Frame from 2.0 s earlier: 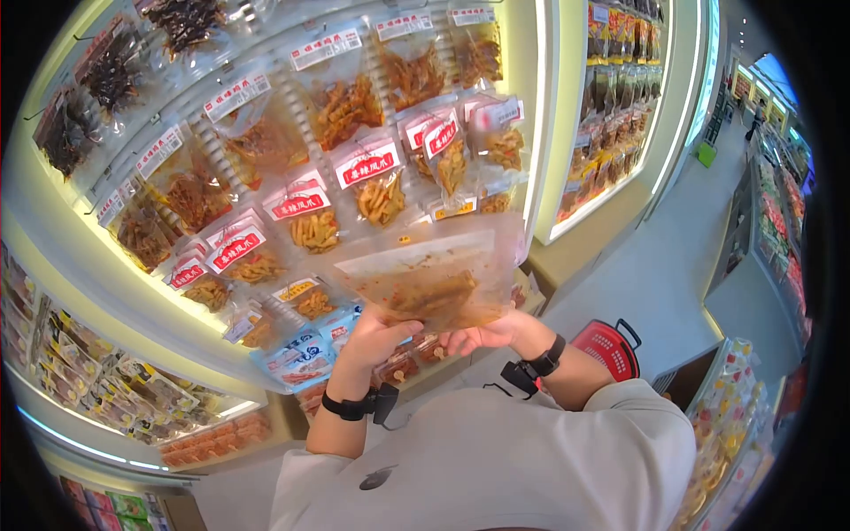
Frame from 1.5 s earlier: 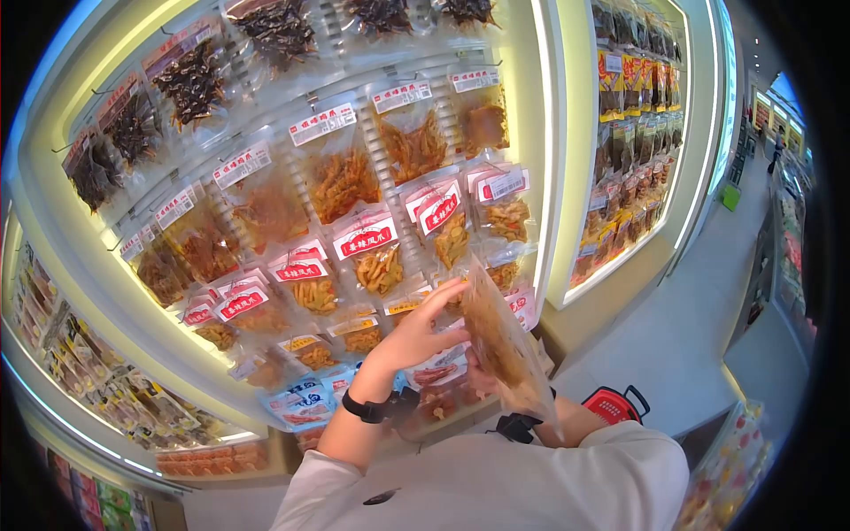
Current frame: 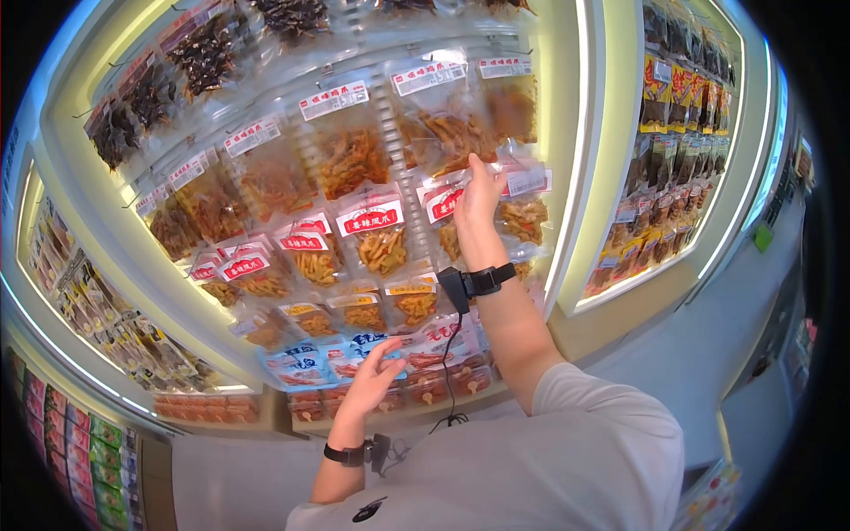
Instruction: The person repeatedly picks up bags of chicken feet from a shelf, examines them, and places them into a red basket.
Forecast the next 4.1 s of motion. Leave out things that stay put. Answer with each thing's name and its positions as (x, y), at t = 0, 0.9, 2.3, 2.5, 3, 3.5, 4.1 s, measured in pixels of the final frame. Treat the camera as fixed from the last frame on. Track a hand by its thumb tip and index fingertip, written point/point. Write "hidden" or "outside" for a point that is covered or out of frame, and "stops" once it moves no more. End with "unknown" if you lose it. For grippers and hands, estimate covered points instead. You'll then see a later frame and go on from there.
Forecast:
clear bag of chicken feet with white label: hidden hidden (543, 467) (543, 467) (529, 470) (581, 457) (470, 433)
left hand: (403, 362)/(398, 341) (339, 396)/(345, 378) (540, 458)/(539, 458) (480, 479)/(478, 480) (508, 480)/(506, 482) (517, 457)/(521, 447) (444, 432)/(458, 425)
right hand: (471, 155)/(486, 155) (481, 234)/(495, 225) (548, 486)/(545, 488) (543, 481)/(538, 488) (537, 483)/(532, 488) (584, 468)/(580, 465) (560, 394)/(520, 397)

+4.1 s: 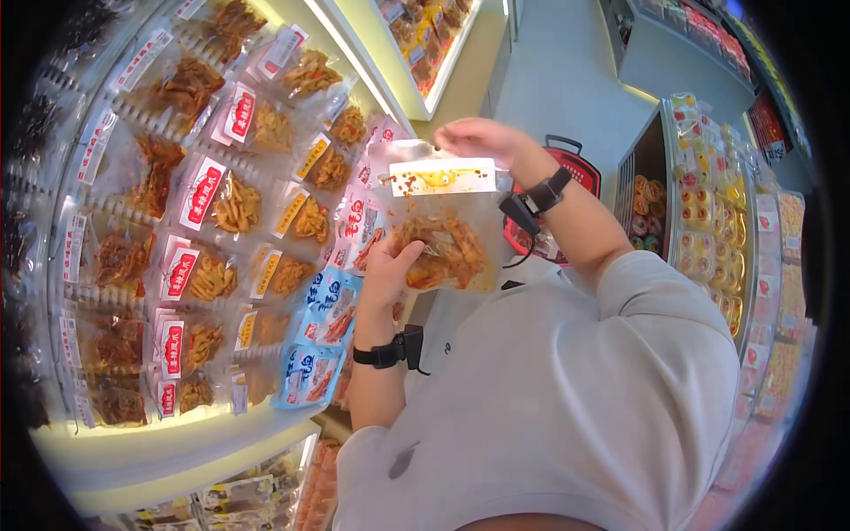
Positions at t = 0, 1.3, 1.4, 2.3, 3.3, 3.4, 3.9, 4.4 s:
clear bag of chicken feet with white label: (442, 223) outside outside outside (224, 17) stops
left hand: (423, 245)/(427, 230) (366, 138)/(358, 139) (366, 143)/(358, 143) (376, 152)/(368, 151) (366, 180)/(356, 177) (364, 184)/(355, 180) (362, 212)/(367, 204) (424, 251)/(428, 253)
right hand: (461, 113)/(436, 149) outside outside outside (234, 39)/(212, 4) (235, 38)/(216, 2) (472, 118)/(476, 115) (586, 261)/(587, 262)

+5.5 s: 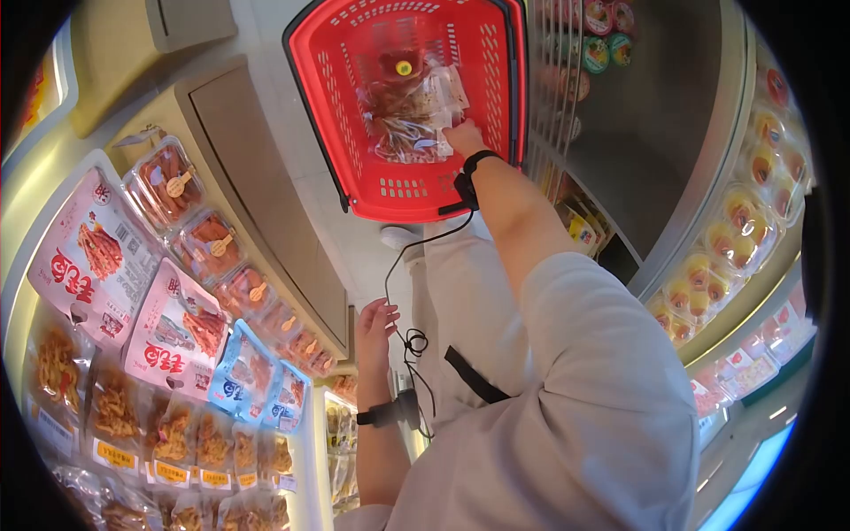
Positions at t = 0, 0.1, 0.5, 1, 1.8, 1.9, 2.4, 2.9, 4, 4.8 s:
clear bag of chicken feet with white label: (413, 125) (413, 125) (425, 169) outside outside outside outside outside outside outside
left hand: (381, 308)/(386, 301) (382, 310)/(386, 303) (391, 326)/(394, 318) (384, 468)/(357, 474) outside outside outside outside outside outside
right hand: (442, 128)/(457, 127) (441, 135)/(453, 135) (440, 145)/(441, 143) (413, 461)/(385, 447) outside outside outside outside outside outside

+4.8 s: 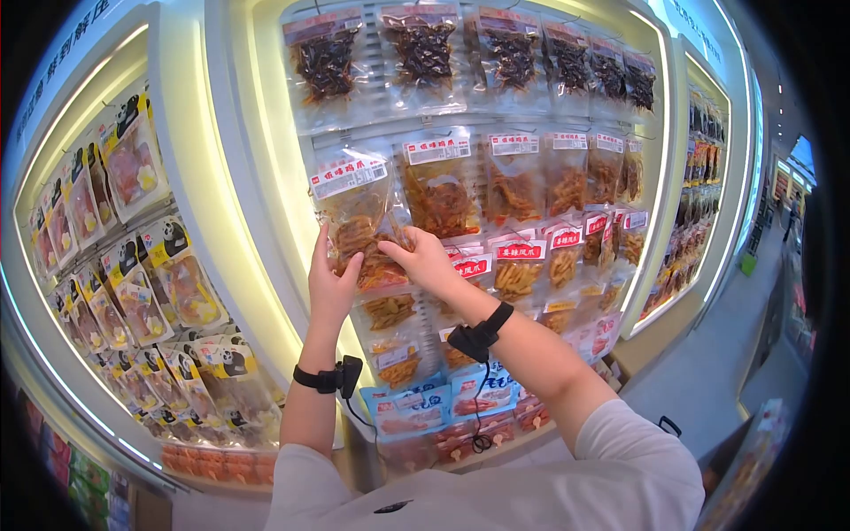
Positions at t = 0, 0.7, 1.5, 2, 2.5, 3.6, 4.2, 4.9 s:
clear bag of chicken feet with white label: hidden hidden hidden (609, 492) (609, 492) (653, 455) (648, 350) (559, 307)
left hand: (356, 256)/(327, 224) (355, 249)/(327, 219) (395, 257)/(385, 225) (524, 450)/(521, 452) (592, 475)/(586, 477) (610, 467)/(604, 463) (636, 379)/(652, 347) (546, 337)/(542, 315)
right hand: (383, 245)/(392, 243) (384, 241)/(390, 240) (494, 338)/(494, 342) (621, 483)/(616, 486) (622, 499)/(619, 505) (646, 456)/(641, 463) (687, 349)/(671, 345) (601, 325)/(591, 314)

